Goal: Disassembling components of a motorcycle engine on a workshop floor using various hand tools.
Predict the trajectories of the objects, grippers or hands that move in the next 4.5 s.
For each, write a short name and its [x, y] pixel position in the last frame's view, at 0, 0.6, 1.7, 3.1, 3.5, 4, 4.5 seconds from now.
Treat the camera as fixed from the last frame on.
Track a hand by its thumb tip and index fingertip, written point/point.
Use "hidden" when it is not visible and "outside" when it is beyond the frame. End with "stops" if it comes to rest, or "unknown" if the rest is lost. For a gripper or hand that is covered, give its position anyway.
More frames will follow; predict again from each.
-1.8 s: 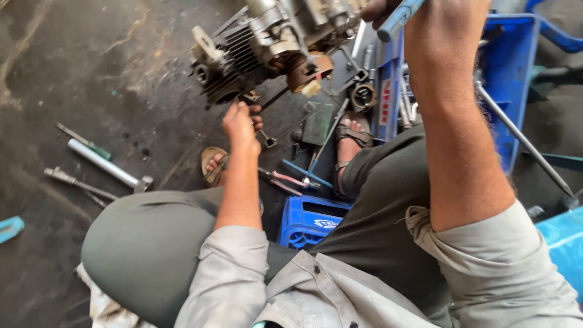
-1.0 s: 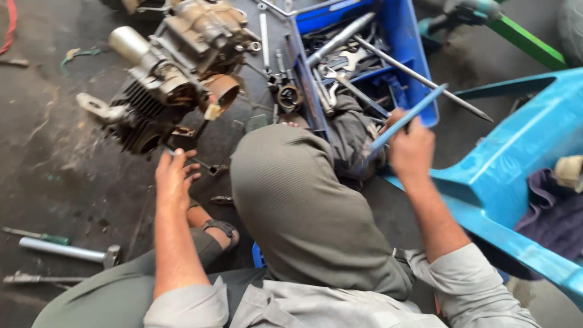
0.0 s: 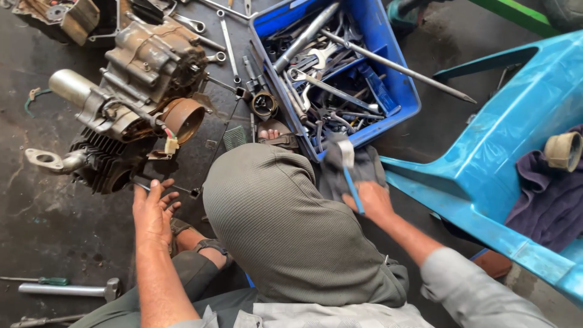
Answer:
T-handle socket wrench with blue handle: [351, 185] [357, 175] [358, 141] stops
long steel spanner: hidden hidden [359, 111] [160, 154] [77, 235] [113, 197] [88, 234]
thin metal punch: [143, 186] [144, 187] [142, 188] [164, 170] [151, 176] [155, 171] [151, 169]
grey rag: [355, 169] [345, 177] [345, 177] hidden hidden hidden hidden
left hand: [157, 180]/[153, 172] [158, 180]/[150, 171] [143, 189]/[145, 180] [169, 171]/[179, 167] [152, 183]/[163, 167] [153, 174]/[169, 166] [152, 173]/[167, 166]
right hand: [345, 197]/[358, 197] [348, 164]/[354, 169] [367, 117]/[360, 111] [175, 142]/[156, 144] [84, 213]/[67, 239] [113, 191]/[109, 195] [91, 210]/[81, 230]

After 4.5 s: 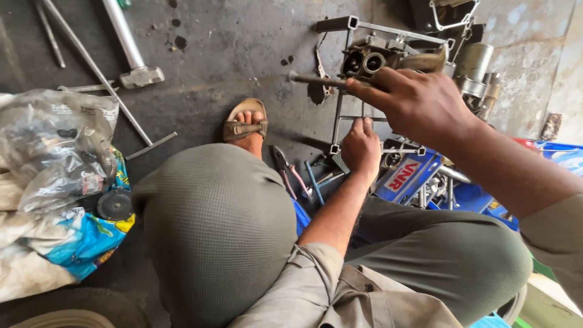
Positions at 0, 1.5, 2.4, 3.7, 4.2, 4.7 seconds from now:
T-handle socket wrench with blue handle: [474, 296] [474, 296] [474, 296] [474, 296] [473, 316] outside
long steel spanner: [335, 83] [348, 102] outside [415, 255] hidden hidden
thin metal punch: [363, 112] [359, 114] hidden [327, 123] [341, 113] [349, 115]
left hand: [366, 119]/[367, 127] [365, 116]/[366, 123] [351, 111]/[353, 131] [344, 104]/[339, 115] [353, 94]/[349, 104] [363, 93]/[357, 102]
right hand: [390, 107]/[354, 86] [388, 120]/[357, 99] outside/[581, 237] [406, 258]/[392, 257] [406, 290]/[409, 288] outside

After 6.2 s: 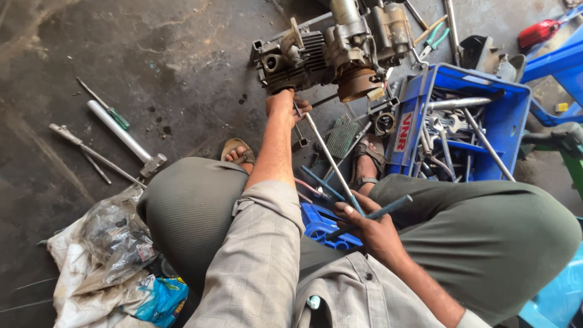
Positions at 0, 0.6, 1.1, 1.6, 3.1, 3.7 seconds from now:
T-handle socket wrench with blue handle: [343, 180] [331, 173] [330, 173] [325, 167] [341, 149] [358, 159]
left hand: [290, 91]/[296, 97] [289, 88]/[296, 96] [290, 87]/[296, 94] [289, 87]/[295, 95] [322, 14]/[311, 6] [322, 25]/[307, 14]
right hand: [348, 208]/[346, 193] [345, 211]/[344, 196] [346, 208]/[341, 196] [335, 201]/[334, 185] [343, 176]/[341, 161] [349, 177]/[347, 163]

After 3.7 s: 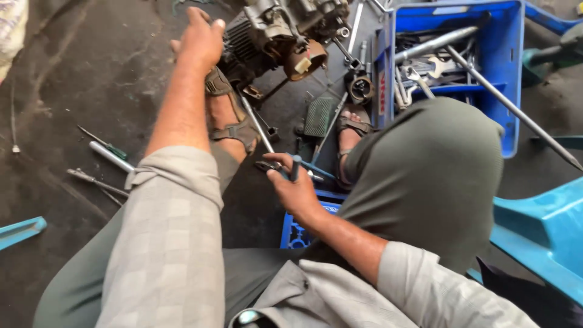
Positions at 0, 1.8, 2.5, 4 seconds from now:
T-handle socket wrench with blue handle: [271, 150] [239, 73] [195, 27] outside
left hand: [220, 23]/[203, 17] [221, 15]/[213, 16] [186, 14]/[194, 6] outside
right hand: [269, 171]/[265, 157] [203, 82]/[220, 79] outside outside

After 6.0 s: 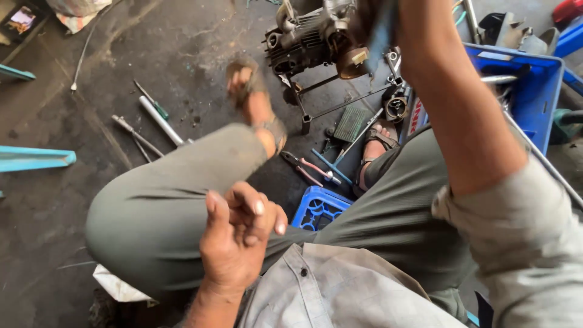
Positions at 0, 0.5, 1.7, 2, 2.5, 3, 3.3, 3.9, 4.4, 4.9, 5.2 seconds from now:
T-handle socket wrench with blue handle: [381, 36] [318, 184] [311, 172] [316, 168] [328, 168] stops
left hand: [205, 195]/[254, 213] [288, 64]/[284, 66] [301, 121]/[287, 117] [297, 119]/[290, 118] [288, 95]/[296, 102] [295, 98]/[296, 100] [283, 91]/[284, 92] [303, 109]/[303, 108] [296, 104]/[299, 104] stops
right hand: outside/[367, 17] [329, 195]/[333, 183] [334, 206]/[333, 200] [318, 157]/[318, 147] [359, 39]/[369, 27] [340, 46]/[350, 20] [339, 45]/[349, 20] [342, 55]/[352, 27] [342, 58]/[356, 28] stops

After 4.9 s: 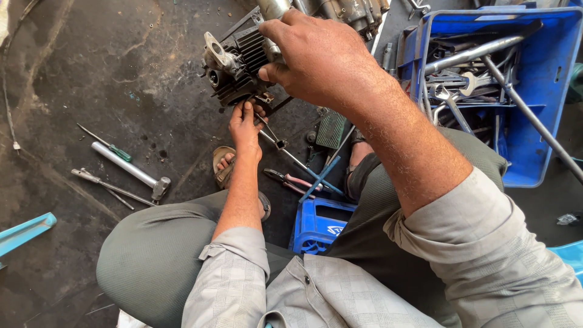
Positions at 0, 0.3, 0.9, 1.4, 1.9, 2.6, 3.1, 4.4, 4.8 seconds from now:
left hand: [248, 102]/[255, 101] [249, 102]/[255, 100] [249, 99]/[256, 101] [250, 94]/[260, 105] [243, 102]/[258, 115] [248, 101]/[262, 110] [250, 102]/[254, 105] [252, 100]/[257, 103] [248, 96]/[259, 112]
right hand: [263, 76]/[269, 26] [265, 75]/[271, 25] [265, 72]/[273, 24] [265, 74]/[272, 29] [280, 92]/[284, 49] [302, 88]/[293, 52] [299, 88]/[288, 55] [294, 88]/[284, 45] [294, 93]/[284, 49]

